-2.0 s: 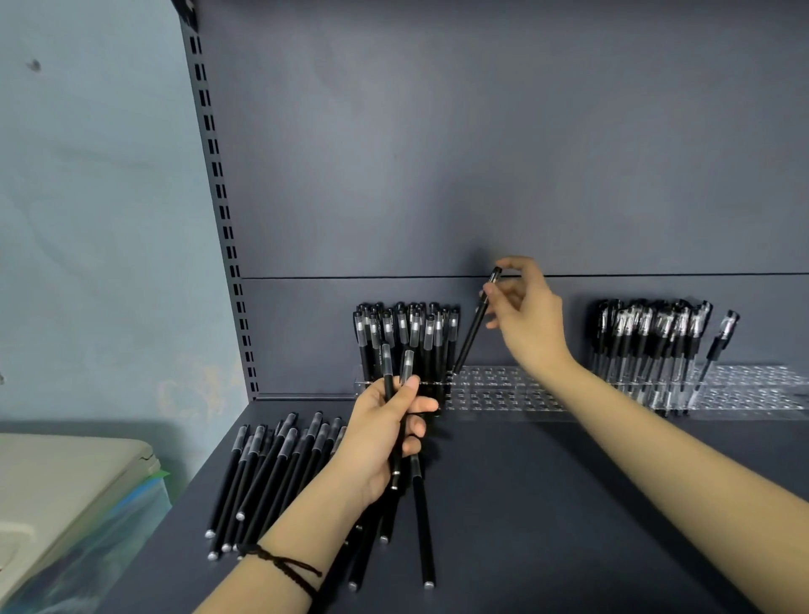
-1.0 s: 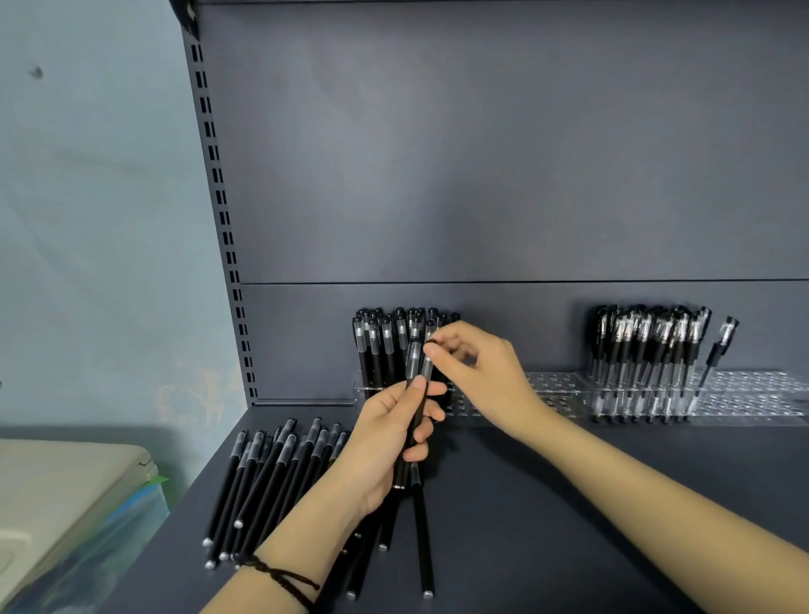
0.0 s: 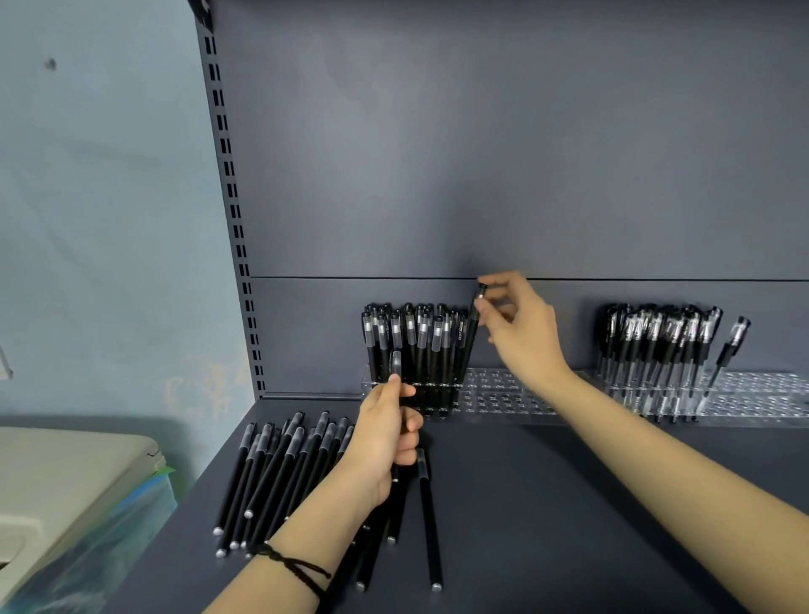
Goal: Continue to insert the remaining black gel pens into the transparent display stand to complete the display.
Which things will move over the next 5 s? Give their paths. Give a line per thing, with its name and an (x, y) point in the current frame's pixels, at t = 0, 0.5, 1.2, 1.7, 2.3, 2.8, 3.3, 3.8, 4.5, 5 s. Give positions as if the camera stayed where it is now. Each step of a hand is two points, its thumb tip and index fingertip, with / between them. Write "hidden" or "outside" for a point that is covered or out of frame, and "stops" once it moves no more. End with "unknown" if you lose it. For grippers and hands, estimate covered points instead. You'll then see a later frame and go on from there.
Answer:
black gel pen: (396, 413) (425, 405) (499, 313) (473, 349) stops
pile of black gel pens: (288, 485) (288, 485) (288, 485) (288, 485) (288, 485) (336, 506) (300, 534) (284, 527) (265, 521) (265, 521)
bunch of black gel pens: hidden hidden hidden hidden hidden hidden (398, 498) (435, 495) (386, 451) (374, 443)
left hand: (397, 378)/(414, 394) (435, 380)/(434, 386) (483, 463)/(473, 428) (482, 475)/(474, 435) (431, 432)/(419, 417) (371, 474)/(367, 439) (340, 438)/(341, 449) (371, 411)/(375, 414) (362, 362)/(401, 384) (369, 378)/(392, 385)
right hand: (479, 301)/(480, 283) (438, 333)/(437, 336) (513, 276)/(518, 253) (477, 314)/(475, 297) (457, 456)/(456, 432) (442, 481)/(454, 468) (372, 493)/(424, 477) (405, 488)/(435, 474) (352, 443)/(351, 448) (343, 449)/(355, 452)

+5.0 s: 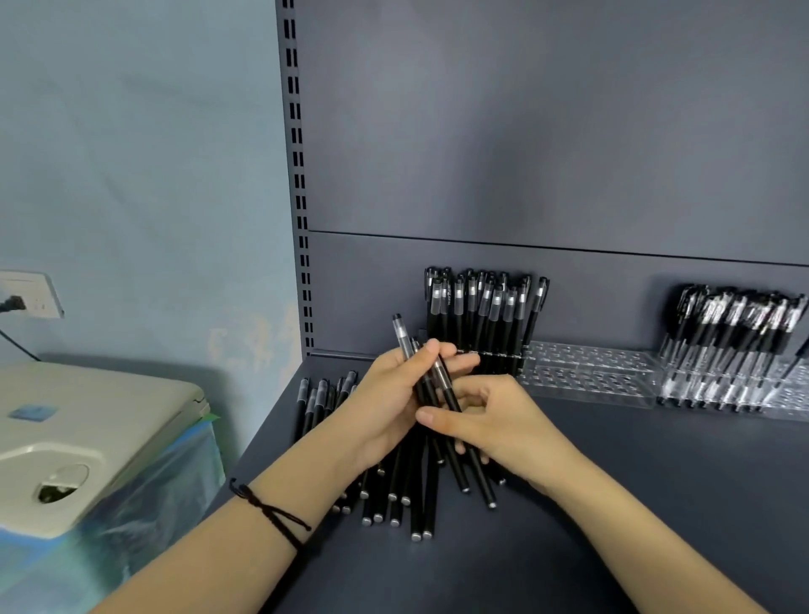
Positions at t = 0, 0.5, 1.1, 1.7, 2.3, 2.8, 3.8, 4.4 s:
bunch of black gel pens: (442, 405) (379, 377) (370, 379) (395, 396) (415, 402) (351, 374) (378, 398) (404, 401)
few black gel pens: hidden (468, 428) (457, 449) (485, 413) (445, 407) hidden hidden hidden
few black gel pens: hidden hidden hidden hidden hidden (418, 468) (496, 438) (450, 421)
left hand: (437, 340)/(461, 349) (369, 310)/(392, 327) (380, 317)/(387, 330) (400, 344)/(428, 348) (423, 336)/(449, 345) (370, 303)/(359, 322) (393, 324)/(401, 339) (419, 337)/(435, 354)
right hand: (414, 408)/(423, 412) (454, 366)/(462, 409) (431, 457)/(466, 438) (466, 407)/(498, 421) (420, 409)/(426, 428) (407, 422)/(445, 422) (467, 443)/(477, 418) (433, 406)/(424, 411)

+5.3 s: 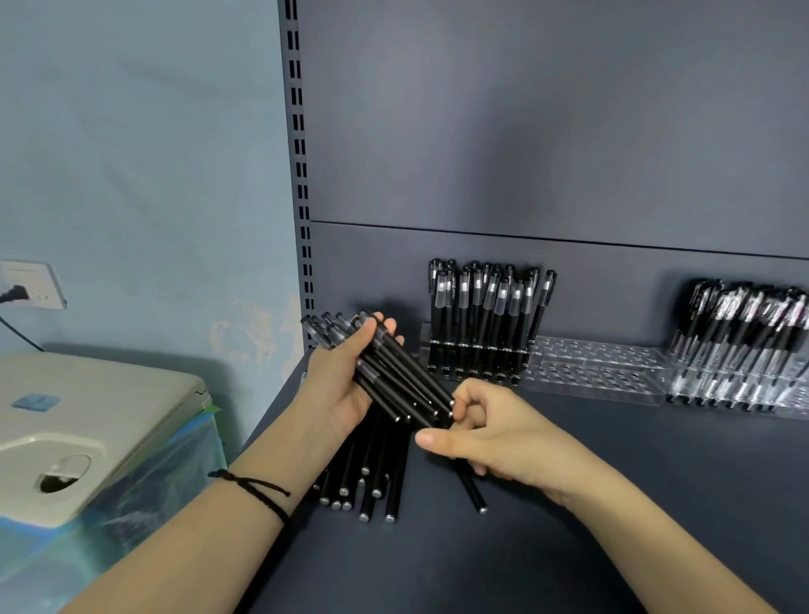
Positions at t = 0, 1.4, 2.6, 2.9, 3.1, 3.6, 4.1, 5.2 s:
bunch of black gel pens: (383, 371) (353, 367) (417, 399) (420, 398) (420, 405) (409, 350) (371, 342) (498, 390)
pair of black gel pens: hidden (431, 456) (455, 409) hidden hidden hidden hidden hidden
black gel pen: hidden hidden hidden hidden hidden (431, 429) (456, 353) hidden
left hand: (382, 322)/(389, 318) (364, 297)/(344, 320) (422, 333)/(448, 348) (439, 345)/(448, 351) (456, 347)/(442, 360) (440, 301)/(417, 295) (381, 292)/(376, 295) (535, 390)/(530, 375)
right hand: (416, 436)/(449, 422) (401, 454)/(439, 418) (440, 393)/(430, 406) (431, 394)/(431, 407) (421, 398)/(440, 409) (419, 446)/(448, 452) (467, 419)/(458, 410) (529, 240)/(459, 269)

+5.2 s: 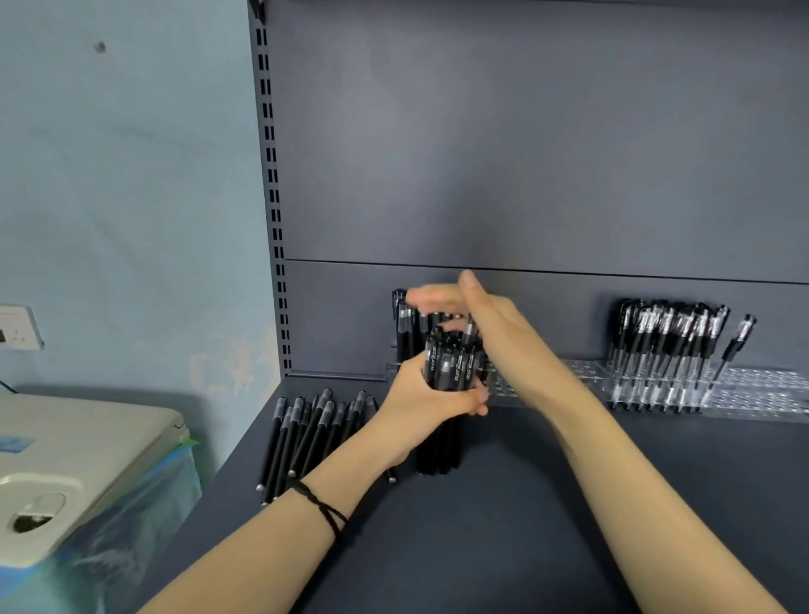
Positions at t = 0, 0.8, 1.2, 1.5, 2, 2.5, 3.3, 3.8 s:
bunch of black gel pens: (446, 399) (447, 412) (452, 403) (451, 391) (462, 405) (469, 408) (461, 414) (461, 412)
black gel pen: hidden (473, 388) (515, 369) (547, 297) (515, 315) (500, 337) hidden hidden
left hand: (481, 399)/(476, 386) (481, 386)/(487, 377) (491, 386)/(496, 380) (480, 368)/(479, 363) (496, 380)/(493, 374) (501, 386)/(494, 378) (493, 394)/(483, 380) (495, 395)/(484, 381)
right hand: (460, 272)/(407, 297) (475, 343)/(473, 350) (524, 347)/(520, 336) (556, 285)/(579, 248) (522, 300)/(526, 265) (508, 316)/(507, 291) (539, 274)/(546, 265) (521, 278)/(534, 263)

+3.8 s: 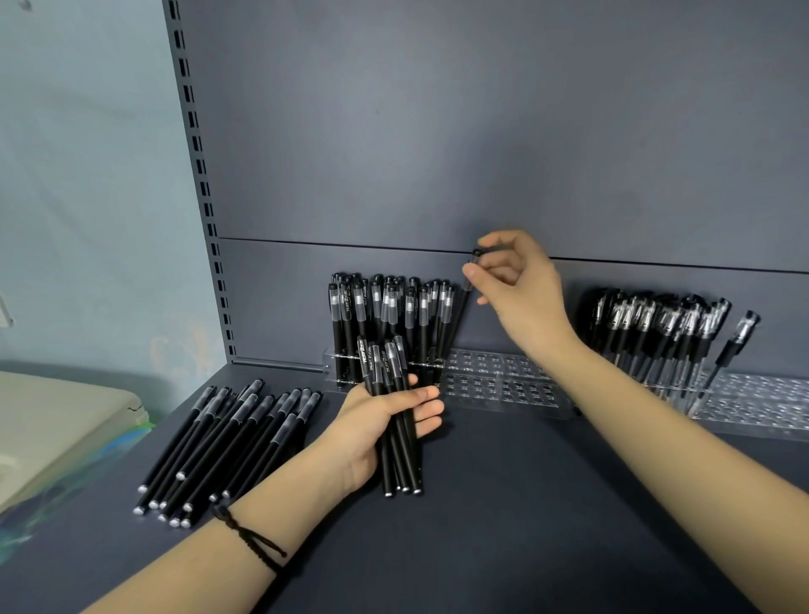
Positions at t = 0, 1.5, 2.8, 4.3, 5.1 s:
black gel pen: hidden (427, 363) (457, 329) hidden hidden
left hand: (431, 398)/(424, 380) (435, 384)/(443, 365) (437, 384)/(432, 378) (435, 380)/(438, 391) (433, 382)/(437, 389)
right hand: (467, 263)/(480, 245) (425, 337)/(426, 338) (459, 279)/(457, 290) (446, 301)/(454, 294) (506, 261)/(518, 244)

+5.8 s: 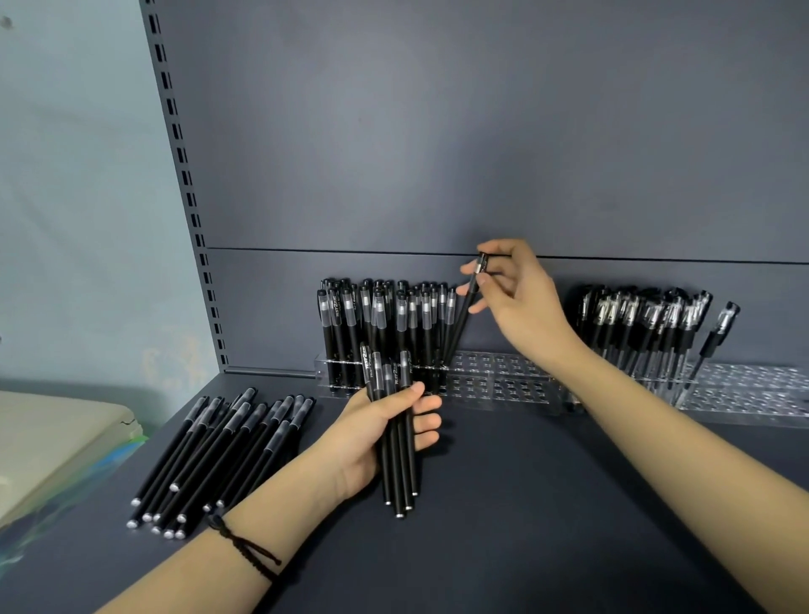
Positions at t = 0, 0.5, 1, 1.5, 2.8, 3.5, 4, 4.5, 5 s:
black gel pen: (465, 310) (445, 341) hidden hidden hidden hidden hidden hidden hidden
black gel pen: hidden (412, 412) (416, 417) (455, 306) hidden hidden hidden hidden hidden
black gel pen: hidden hidden hidden hidden (431, 360) (458, 338) (462, 321) stops
black gel pen: hidden hidden hidden hidden hidden hidden (424, 415) (420, 400) (486, 299)
left hand: (428, 388)/(431, 392) (428, 376)/(435, 376) (432, 386)/(439, 382) (431, 379)/(441, 388) (430, 374)/(425, 395) (436, 403)/(433, 393) (429, 381)/(439, 379) (426, 373)/(433, 369) (413, 372)/(421, 385)
right hand: (484, 272)/(482, 250) (444, 307)/(437, 292) (446, 295)/(446, 282) (483, 268)/(488, 245) (447, 299)/(455, 273) (471, 298)/(459, 287) (423, 346)/(424, 340) (432, 332)/(431, 325) (498, 268)/(494, 237)

